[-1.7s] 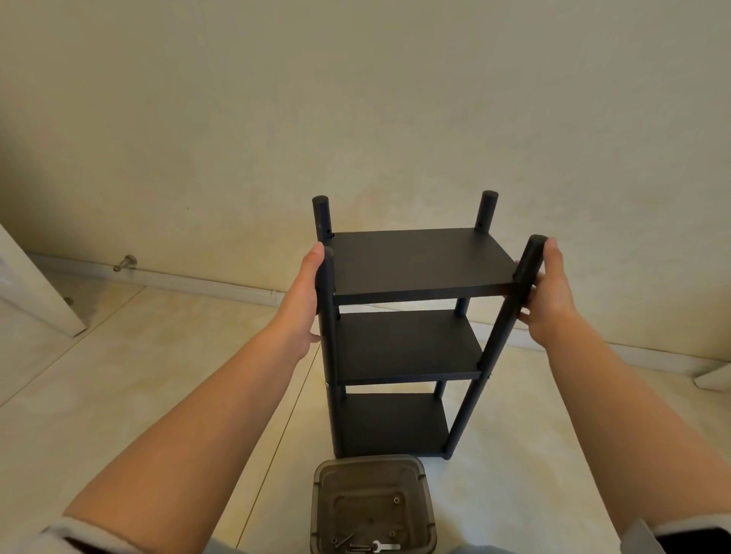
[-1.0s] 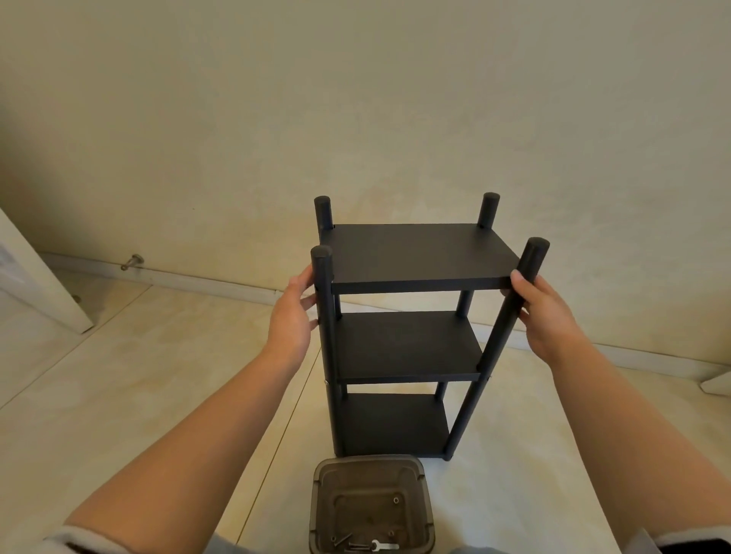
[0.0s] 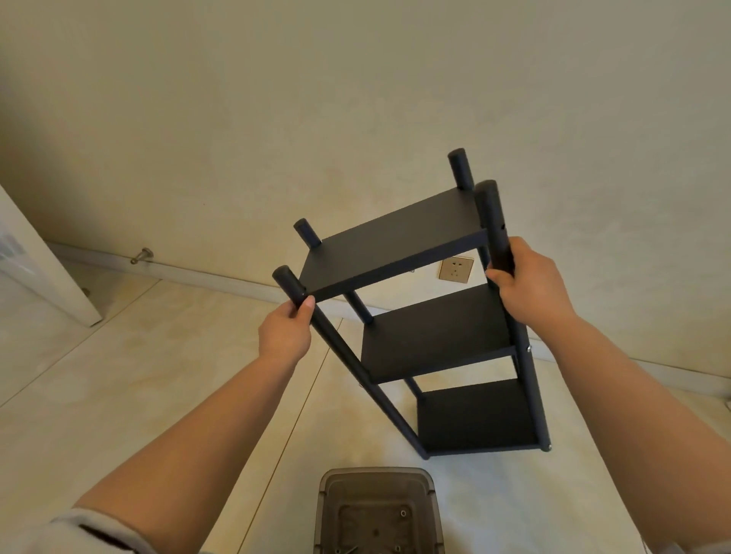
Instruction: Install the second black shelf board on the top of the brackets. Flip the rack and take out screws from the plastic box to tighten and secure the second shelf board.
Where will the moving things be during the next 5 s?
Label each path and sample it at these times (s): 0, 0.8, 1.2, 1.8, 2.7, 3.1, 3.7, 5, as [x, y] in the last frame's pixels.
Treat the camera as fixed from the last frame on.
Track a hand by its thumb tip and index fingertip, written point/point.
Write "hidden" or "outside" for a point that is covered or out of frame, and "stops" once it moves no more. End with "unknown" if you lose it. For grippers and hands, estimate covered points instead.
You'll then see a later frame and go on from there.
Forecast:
black three-tier rack: [436, 329] [470, 357] [479, 380] [472, 395] [461, 395] [435, 381] [424, 377] [419, 378]
left hand: [308, 295]/[308, 304] [352, 302]/[338, 248] [358, 361]/[359, 341] [366, 395]/[367, 384] [356, 403]/[361, 369] [339, 412]/[341, 376] [343, 414]/[338, 379] [343, 429]/[340, 384]
right hand: [489, 269]/[496, 251] [405, 309]/[405, 288] [408, 373]/[400, 352] [392, 407]/[391, 390] [364, 413]/[363, 395] [354, 420]/[350, 399] [370, 510]/[369, 510] [336, 529]/[335, 522]

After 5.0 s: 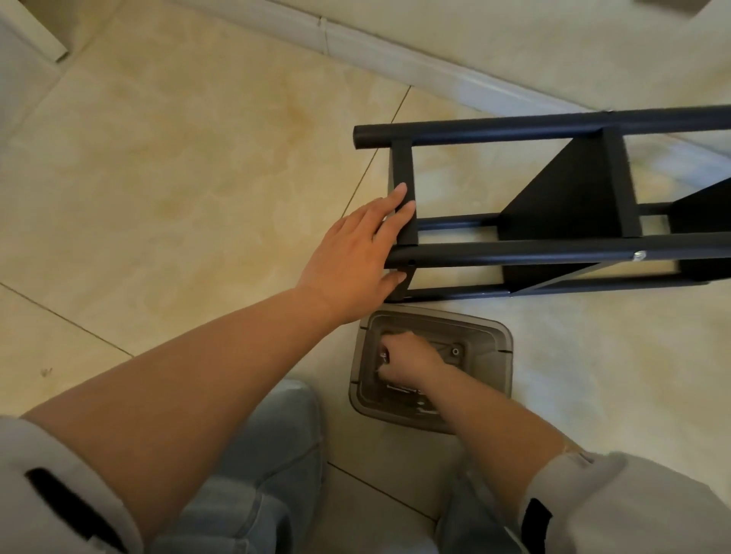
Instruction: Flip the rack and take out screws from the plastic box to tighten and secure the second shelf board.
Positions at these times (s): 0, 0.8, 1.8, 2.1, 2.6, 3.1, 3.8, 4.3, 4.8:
black three-tier rack: [577, 211] [594, 211] [603, 197] [604, 196] [602, 194] [600, 195] [601, 197] [603, 185] [604, 181]
silver screw: hidden [417, 276] [430, 247] [426, 241] [421, 239] hidden hidden [419, 224] [420, 224]
left hand: [406, 270]/[410, 197] [418, 264]/[418, 188] [414, 250]/[428, 165] [418, 246]/[418, 157] [419, 246]/[422, 159] [414, 251]/[422, 163] [418, 249]/[424, 164] [419, 233]/[429, 149] [431, 234]/[429, 147]
right hand: [378, 366]/[378, 357] [428, 284]/[411, 270] [422, 274]/[412, 268] [416, 266]/[408, 261] [410, 260]/[402, 253] [409, 243]/[403, 243] [407, 241]/[408, 234] [410, 218]/[420, 195] [425, 212]/[436, 199]

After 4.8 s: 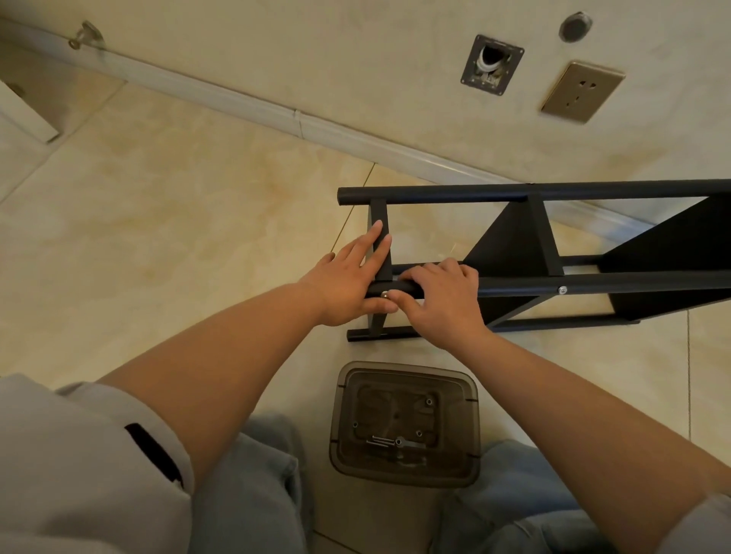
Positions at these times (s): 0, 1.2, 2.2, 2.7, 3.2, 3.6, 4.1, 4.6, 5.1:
black three-tier rack: [525, 259] [517, 250] [495, 243] [509, 243] [524, 248] [533, 244] [513, 266] [512, 258] [512, 258]
translucent gray plastic box: [404, 423] [408, 376] stops
small metal nut: [355, 424] [355, 424] hidden hidden hidden hidden [385, 264] hidden hidden
left hand: [395, 303]/[389, 231] [398, 293]/[390, 227] [400, 299]/[391, 229] [399, 297]/[392, 228] [402, 282]/[394, 219] [399, 289]/[394, 223] [358, 298]/[361, 220] [357, 295]/[365, 220] [356, 297]/[367, 220]
right hand: [389, 285]/[397, 272] [418, 350]/[410, 330] [364, 382]/[360, 378] [365, 383]/[363, 381] [395, 349]/[395, 350] [430, 258]/[428, 256] [389, 263]/[382, 263] [352, 269]/[343, 272] [345, 276]/[341, 283]

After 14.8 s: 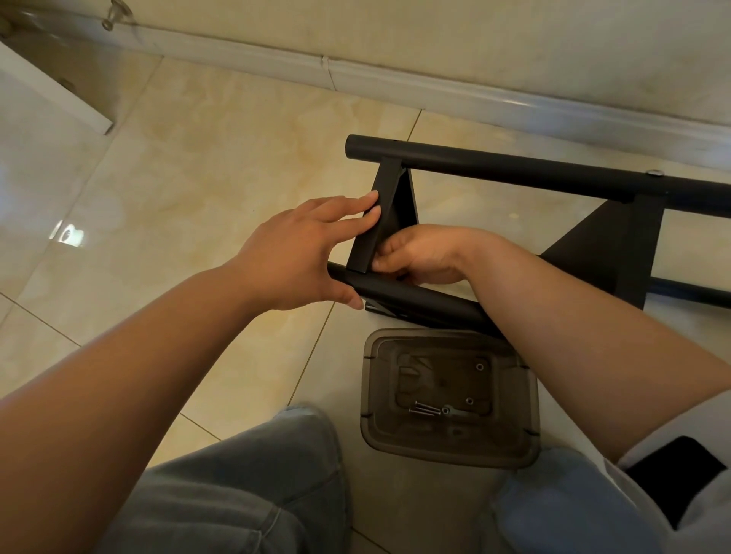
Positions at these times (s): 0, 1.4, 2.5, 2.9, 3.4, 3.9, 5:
black three-tier rack: [610, 254] [628, 204] [584, 239] [582, 264] [574, 269] [561, 268] [566, 268]
silver screw: hidden [426, 409] [426, 409] [426, 409] [426, 409] hidden [412, 337]
left hand: [366, 301]/[386, 199] [415, 286]/[397, 205] [401, 273]/[405, 250] [407, 303]/[410, 278] [407, 312]/[407, 288] [406, 311]/[407, 287] [411, 312]/[423, 270]
right hand: [367, 269]/[359, 276] [481, 141]/[477, 112] [482, 299]/[476, 276] [488, 318]/[486, 296] [420, 389]/[420, 380] [415, 400]/[416, 397] [416, 350]/[406, 339]

